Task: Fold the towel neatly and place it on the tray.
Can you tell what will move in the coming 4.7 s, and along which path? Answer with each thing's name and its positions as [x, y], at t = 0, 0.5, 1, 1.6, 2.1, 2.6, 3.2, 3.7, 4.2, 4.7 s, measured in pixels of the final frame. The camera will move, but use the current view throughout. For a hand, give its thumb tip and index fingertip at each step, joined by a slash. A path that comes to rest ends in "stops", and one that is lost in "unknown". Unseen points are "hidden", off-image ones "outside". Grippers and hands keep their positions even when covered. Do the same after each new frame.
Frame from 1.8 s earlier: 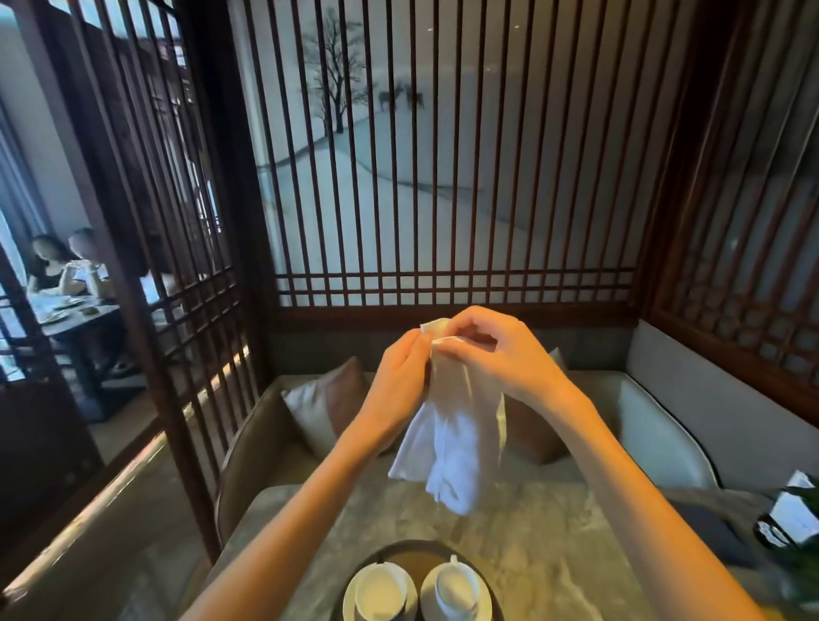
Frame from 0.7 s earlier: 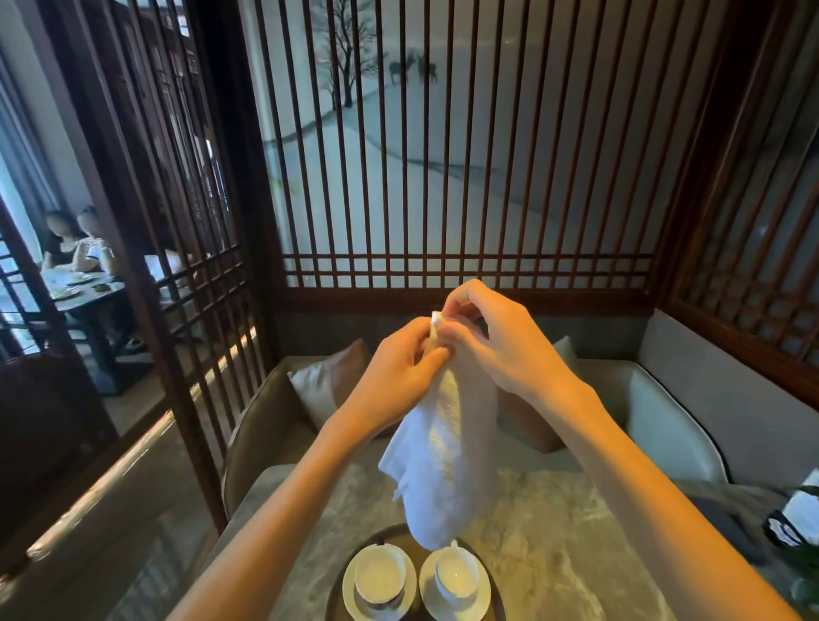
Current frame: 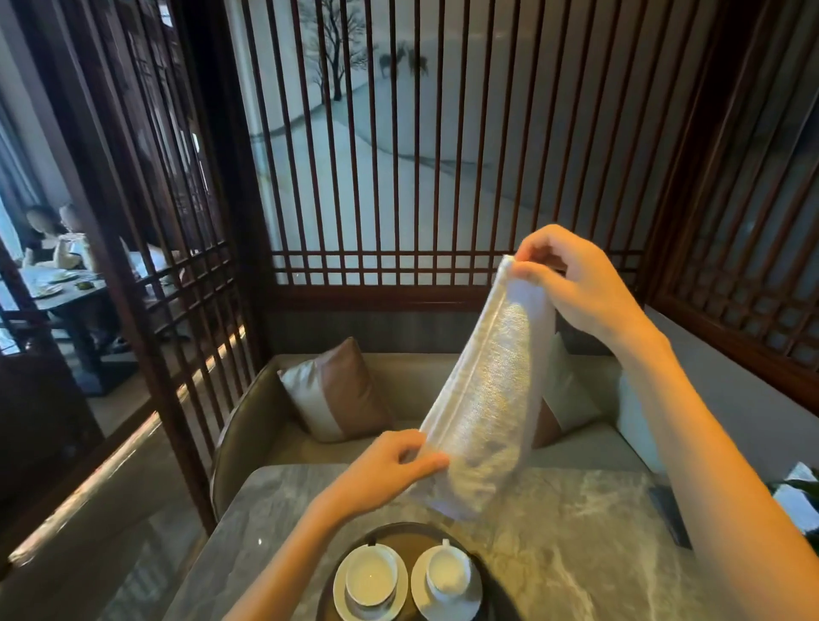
white towel: [493, 391] [477, 375] [460, 373] [471, 370] [473, 383] [482, 379] [466, 407] [457, 470] [439, 470] [456, 475]
left hand: [450, 455]/[452, 465] [388, 409]/[388, 414] [367, 385]/[357, 390] [360, 364]/[351, 344] [383, 416]/[381, 420] [395, 406]/[397, 405] [372, 367]/[374, 371] [453, 395]/[450, 398] [446, 401]/[445, 391] [459, 397]/[464, 391]
right hand: [508, 266]/[512, 262] [559, 275]/[565, 271] [552, 290]/[559, 288] [587, 297]/[585, 289] [526, 303]/[521, 296] [508, 273]/[503, 264] [570, 342]/[572, 338] [460, 400]/[453, 392] [452, 414]/[445, 405] [461, 410]/[462, 396]

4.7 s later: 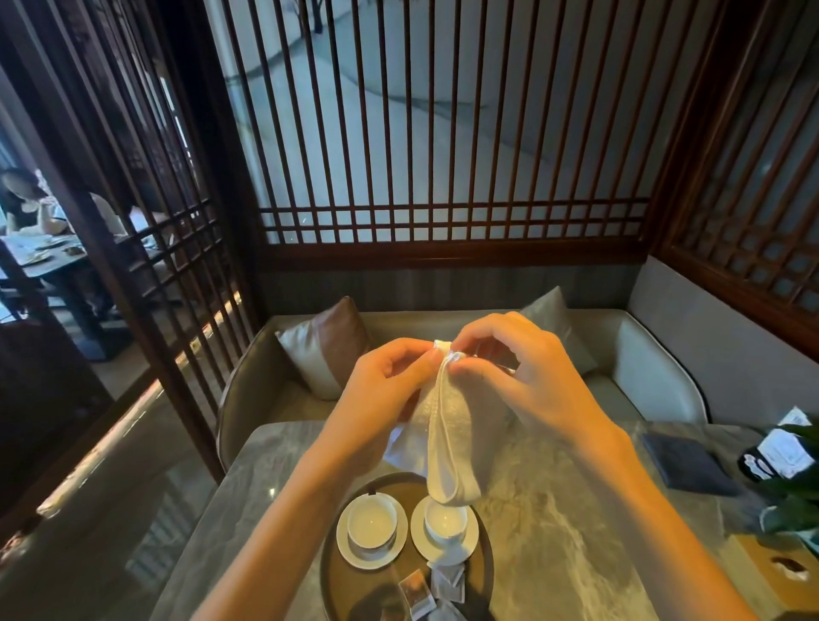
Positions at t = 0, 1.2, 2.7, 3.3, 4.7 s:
white towel: [444, 429] [438, 434] [454, 398] [429, 401] [441, 396]
left hand: [446, 349]/[453, 343] [446, 347]/[450, 344] [405, 363]/[413, 374] [371, 370]/[384, 379] [410, 396]/[408, 366]
right hand: [449, 362]/[450, 348] [449, 356]/[448, 351] [490, 345]/[492, 329] [471, 357]/[490, 310] [474, 379]/[472, 350]

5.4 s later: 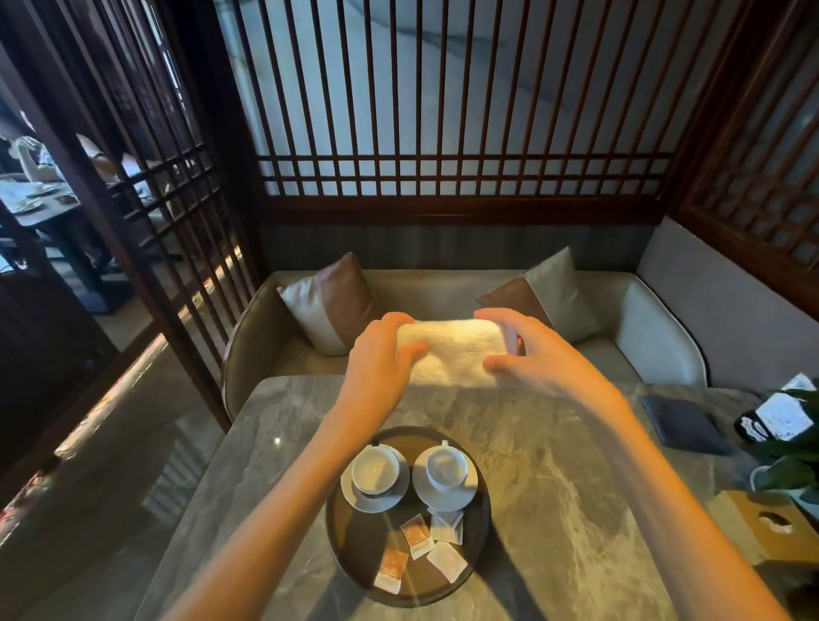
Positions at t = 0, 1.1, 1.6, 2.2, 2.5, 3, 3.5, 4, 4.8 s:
white towel: [452, 352] [444, 349] [438, 343] [425, 365] [422, 367] [424, 374] [390, 421] [364, 527] [370, 532]
left hand: [422, 334]/[413, 315] [434, 357]/[433, 331] [419, 355]/[404, 335] [395, 353]/[382, 351] [384, 353]/[375, 352] [370, 346]/[384, 354] [340, 399]/[350, 405] [341, 508]/[333, 528] [341, 522]/[338, 525]
right hand: [483, 356]/[474, 314] [480, 310]/[474, 297] [472, 323]/[474, 300] [462, 341]/[466, 319] [463, 343]/[462, 321] [475, 340]/[469, 342] [437, 391]/[433, 392] [394, 517]/[393, 520] [399, 518]/[399, 518]

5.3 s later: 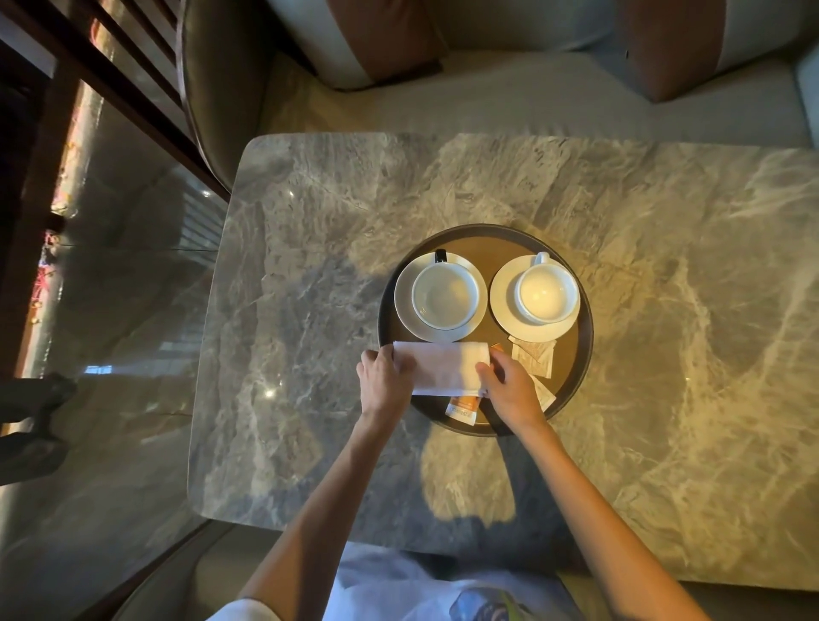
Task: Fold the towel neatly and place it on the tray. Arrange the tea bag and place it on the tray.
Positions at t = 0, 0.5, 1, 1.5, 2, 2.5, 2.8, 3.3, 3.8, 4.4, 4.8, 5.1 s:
bunch of orange and white tea bags: [531, 365] [531, 365] [512, 369] [536, 384] [551, 401] [537, 394] [526, 386] [530, 381] [525, 392] [550, 382] [639, 352] [780, 340]
left hand: [397, 356]/[393, 355] [433, 399]/[434, 413] [461, 410]/[454, 418] [516, 432]/[519, 432] [553, 415]/[553, 395] [539, 424]/[538, 415] [523, 427]/[523, 401] [543, 389]/[523, 379] [529, 406]/[509, 384] [542, 420]/[525, 393] [642, 399]/[629, 332] [662, 417]/[720, 328]
right hand: [478, 361]/[480, 351] [508, 367]/[506, 345] [503, 369]/[500, 340] [547, 382]/[550, 382] [569, 384]/[564, 382] [562, 360]/[564, 354] [521, 348]/[558, 343] [534, 361]/[555, 347] [529, 389]/[538, 372] [552, 383]/[560, 370] [689, 344]/[694, 319] outside

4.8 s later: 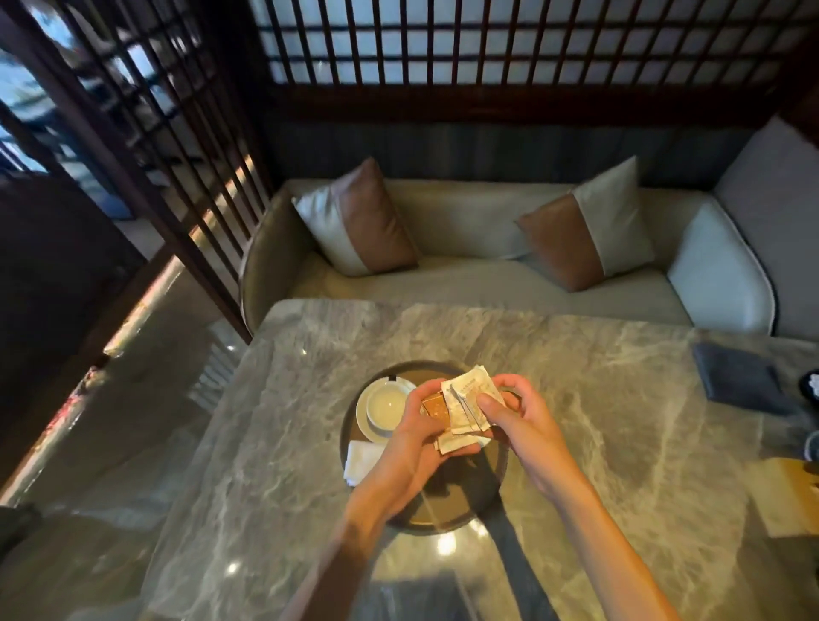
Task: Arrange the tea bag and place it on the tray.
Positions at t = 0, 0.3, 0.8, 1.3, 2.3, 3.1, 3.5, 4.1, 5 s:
bunch of orange and white tea bags: [463, 407] [495, 382] [485, 396] [495, 432] [455, 418] [446, 392] [478, 403] [482, 403] [482, 428]
left hand: [451, 424]/[450, 391] [446, 421]/[457, 370] [463, 365]/[489, 355] [495, 384]/[525, 380] [485, 421]/[446, 359] [469, 437]/[472, 343] [478, 385]/[501, 396] [493, 392]/[465, 369] [488, 458]/[474, 414]
right hand: [480, 397]/[483, 385] [522, 373]/[537, 356] [479, 408]/[479, 384] [542, 440]/[521, 422] [495, 420]/[477, 396] [441, 459]/[470, 432] [454, 454]/[493, 412] [452, 450]/[489, 405] [501, 436]/[488, 401]

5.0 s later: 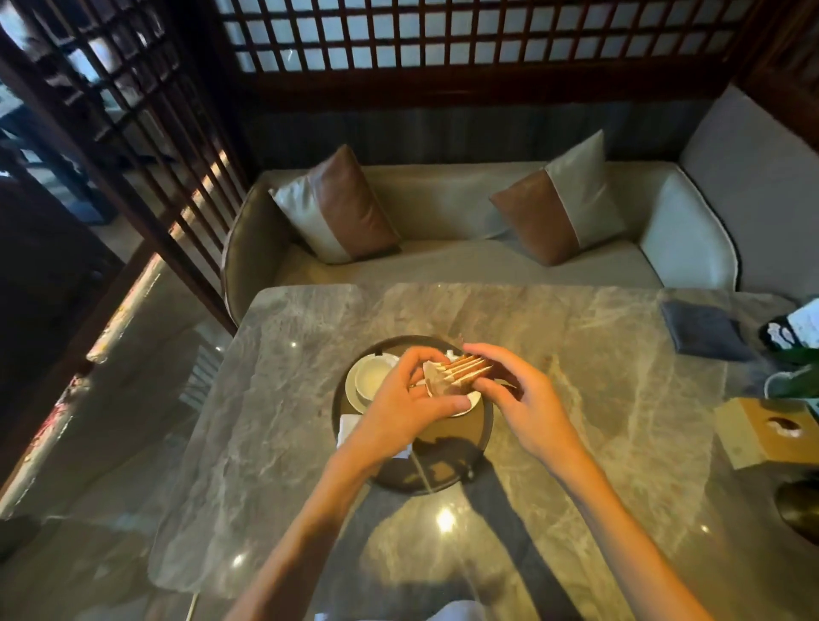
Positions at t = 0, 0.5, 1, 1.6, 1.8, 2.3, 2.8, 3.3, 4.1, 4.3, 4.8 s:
bunch of orange and white tea bags: [458, 374] [462, 385] [453, 424] [454, 426] [453, 425] [453, 431] stops
left hand: [464, 400]/[450, 362] [446, 395]/[458, 371] [452, 421]/[449, 419] [441, 413]/[444, 419] [453, 404]/[452, 423] [454, 427]/[445, 434] [446, 456]/[433, 430] [444, 455]/[434, 429] [439, 433]/[434, 429] [440, 438]/[436, 426] [437, 440]/[436, 427]
right hand: [477, 382]/[462, 349] [477, 398]/[483, 364] [462, 423]/[461, 410] [462, 426]/[463, 421] [464, 428]/[465, 421] [468, 442]/[471, 421] [465, 459]/[468, 443] [464, 453]/[463, 431] [461, 450]/[462, 420] stops

